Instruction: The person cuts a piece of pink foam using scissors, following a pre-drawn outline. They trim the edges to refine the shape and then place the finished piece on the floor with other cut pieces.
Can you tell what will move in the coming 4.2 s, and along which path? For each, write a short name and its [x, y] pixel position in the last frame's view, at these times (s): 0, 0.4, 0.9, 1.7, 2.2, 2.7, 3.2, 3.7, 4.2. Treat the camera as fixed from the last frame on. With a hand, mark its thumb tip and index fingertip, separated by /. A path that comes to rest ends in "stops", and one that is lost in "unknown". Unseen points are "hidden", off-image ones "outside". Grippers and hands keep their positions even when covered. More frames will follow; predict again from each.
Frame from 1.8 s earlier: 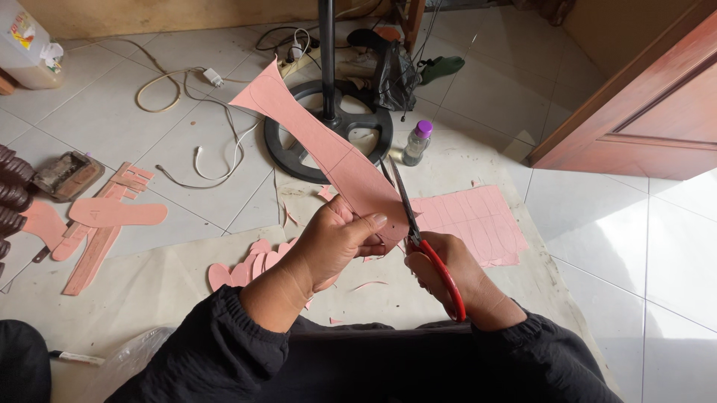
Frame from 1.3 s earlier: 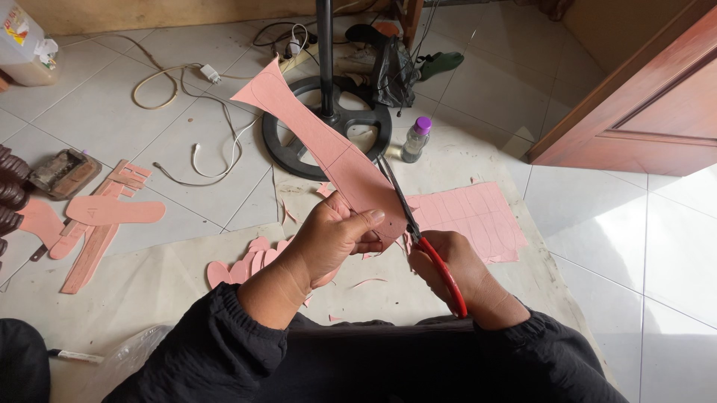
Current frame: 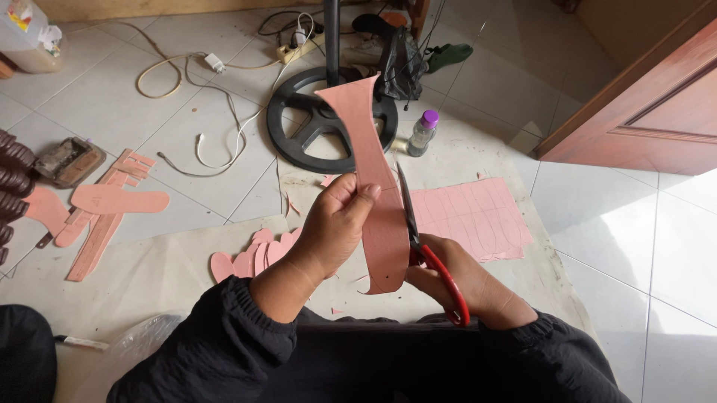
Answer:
long curved pink foam piece: [380, 188] [377, 185] [377, 185] [373, 186] [368, 186] [366, 186] [360, 204] [376, 211] [371, 208]
red-handled scissors: [416, 243] [415, 243] [417, 244] [416, 245] [412, 242] [409, 240] [399, 244] [410, 239] [409, 237]
left hand: [375, 186]/[382, 195] [372, 184]/[371, 201] [371, 186]/[375, 198] [366, 186]/[372, 195] [362, 185]/[369, 194] [358, 184]/[363, 195] [339, 169]/[342, 180] [360, 176]/[358, 194] [355, 173]/[353, 190]
right hand: [402, 272]/[401, 262] [405, 269]/[404, 264] [408, 264]/[413, 273] [410, 264]/[420, 284] [409, 260]/[422, 283] [406, 259]/[416, 282] [397, 269]/[405, 284] [404, 272]/[394, 267] [405, 270]/[408, 275]

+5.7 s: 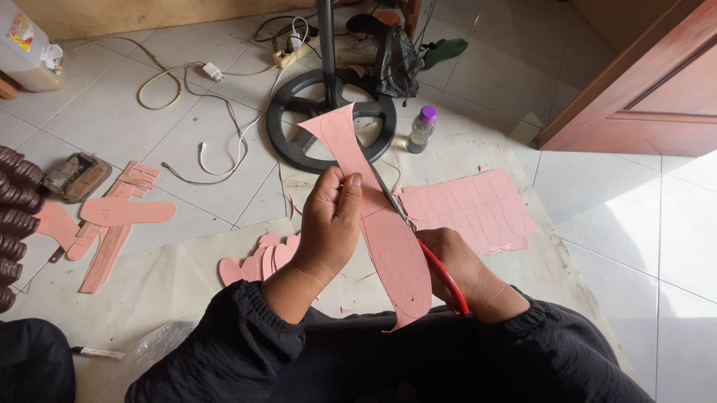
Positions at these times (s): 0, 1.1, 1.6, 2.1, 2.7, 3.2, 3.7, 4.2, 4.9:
long curved pink foam piece: [374, 213] [388, 210] [385, 213] [390, 218] [390, 220] [386, 223] [397, 236] [395, 233] [405, 240]
red-handled scissors: [412, 231] [413, 215] [412, 220] [416, 221] [413, 221] [409, 222] [410, 220] [411, 225] [405, 214]
left hand: [359, 178]/[357, 199] [375, 181]/[373, 191] [372, 182]/[372, 191] [376, 189]/[376, 195] [376, 189]/[379, 193] [361, 180]/[365, 183] [370, 190]/[369, 194] [369, 190]/[373, 191] [375, 198]/[380, 202]
right hand: [401, 258]/[410, 265] [408, 251]/[406, 244] [407, 254]/[409, 247] [398, 253]/[401, 247] [399, 257]/[404, 251] [399, 257]/[399, 250] [403, 265]/[404, 258] stops

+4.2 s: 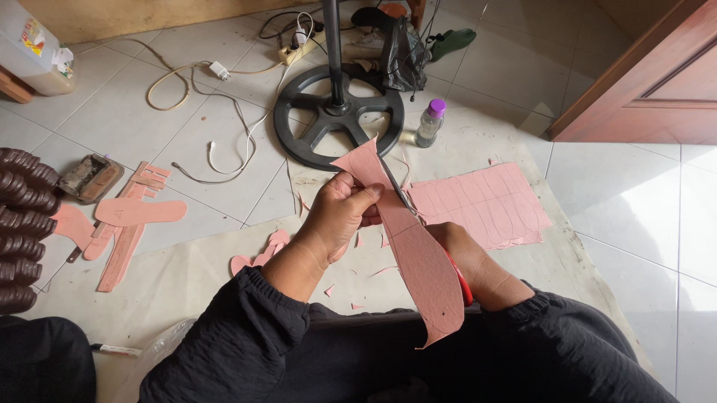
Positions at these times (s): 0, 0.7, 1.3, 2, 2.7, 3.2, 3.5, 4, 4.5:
long curved pink foam piece: [406, 229] [416, 237] [413, 237] [418, 241] [410, 249] [417, 261] [419, 263] stops
red-handled scissors: [421, 221] [415, 210] [414, 211] [412, 205] [415, 220] stops
left hand: [378, 186]/[382, 187] [385, 194]/[390, 198] [384, 193]/[387, 196] [390, 196]/[387, 200] [382, 193]/[392, 197] [389, 196]/[399, 198] stops
right hand: [412, 258]/[415, 258] [411, 260]/[413, 255] [411, 257]/[415, 258] [412, 258]/[419, 258] [407, 253]/[406, 241] [406, 249]/[405, 235] [406, 248]/[406, 236] stops

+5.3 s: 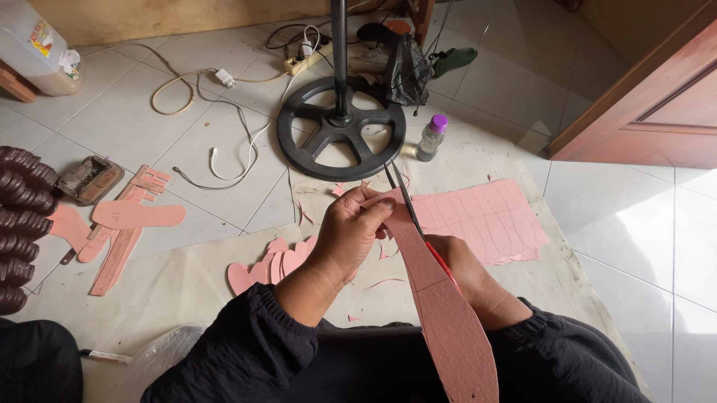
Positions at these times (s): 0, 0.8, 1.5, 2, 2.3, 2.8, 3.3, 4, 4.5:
long curved pink foam piece: [431, 284] [430, 296] [403, 310] [395, 282] [386, 295] [379, 298] [361, 299] [351, 296] [346, 299]
red-handled scissors: [422, 236] [423, 238] [422, 239] [427, 224] [425, 228] [428, 231] [427, 236] [432, 241] [451, 211]
left hand: [389, 202]/[394, 205] [391, 210]/[395, 210] [391, 215]/[395, 213] [394, 207]/[400, 207] [397, 205]/[409, 203] [402, 210]/[413, 207] [396, 214]/[409, 214] [400, 226]/[407, 228] [420, 257]/[420, 253]
right hand: [410, 266]/[419, 265] [414, 262]/[422, 264] [422, 263]/[433, 272] [423, 247]/[430, 257] [422, 252]/[431, 257] [424, 256]/[432, 264] [427, 260]/[437, 268] [438, 266]/[449, 267] [421, 234]/[425, 236]

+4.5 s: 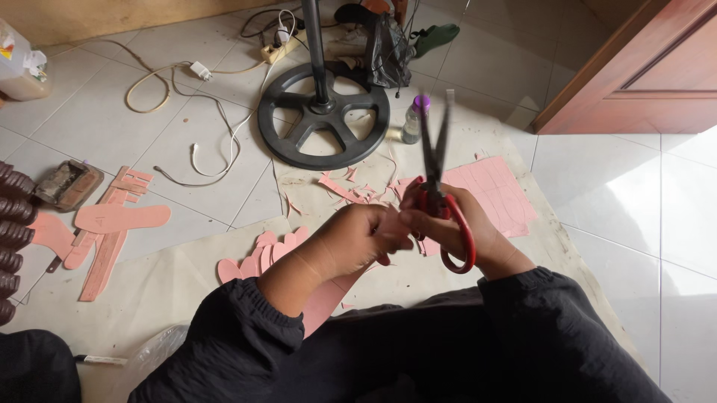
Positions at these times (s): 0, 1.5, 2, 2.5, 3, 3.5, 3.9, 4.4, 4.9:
long curved pink foam piece: [334, 288] [326, 96] [305, 136] [300, 167] [298, 176] [292, 174] [290, 168] [299, 166] [295, 160]
red-handled scissors: [434, 193] [431, 192] [410, 202] [406, 200] [408, 198] [408, 197] [408, 198] [418, 201] [416, 203]
left hand: [405, 241]/[406, 237] [365, 162]/[372, 168] [378, 168]/[380, 169] [381, 174]/[386, 170] [381, 173]/[391, 166] [375, 171]/[381, 164] [370, 172]/[377, 168] [378, 178]/[384, 174] [374, 180]/[380, 173]
right hand: [404, 217]/[409, 219] [405, 215]/[406, 216] [395, 233]/[396, 227] [393, 224]/[393, 226] [394, 221]/[396, 225] [398, 219]/[400, 227] [393, 219]/[398, 224] [404, 216]/[412, 222] [408, 223]/[414, 230]

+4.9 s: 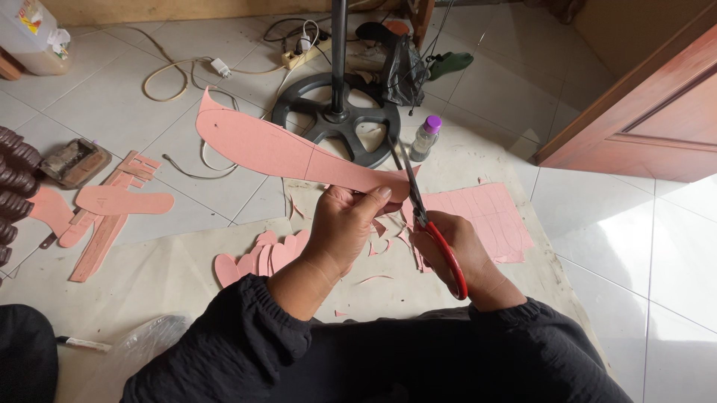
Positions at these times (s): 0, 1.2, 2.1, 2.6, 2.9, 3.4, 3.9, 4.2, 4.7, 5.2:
long curved pink foam piece: [310, 162] [319, 135] [336, 128] [337, 128] [351, 136] [350, 135] [352, 146] [354, 146] [353, 148] [359, 151]
red-handled scissors: [421, 217] [410, 225] [411, 230] stops
left hand: [385, 190]/[391, 184] [375, 185]/[383, 180] [378, 191]/[381, 184] [373, 197]/[379, 191] [379, 205]/[387, 197] [380, 202]/[387, 198] [381, 212]/[388, 207] [383, 210]/[391, 204] [381, 213]/[391, 210] [389, 212]/[394, 211]
right hand: [412, 235]/[417, 243] [403, 246]/[410, 254] [407, 255]/[412, 264] [403, 255]/[412, 267] [400, 257]/[407, 263] [402, 255]/[411, 267] [397, 257]/[407, 265] [402, 257]/[410, 266] [401, 257]/[412, 265] [400, 248]/[405, 259]

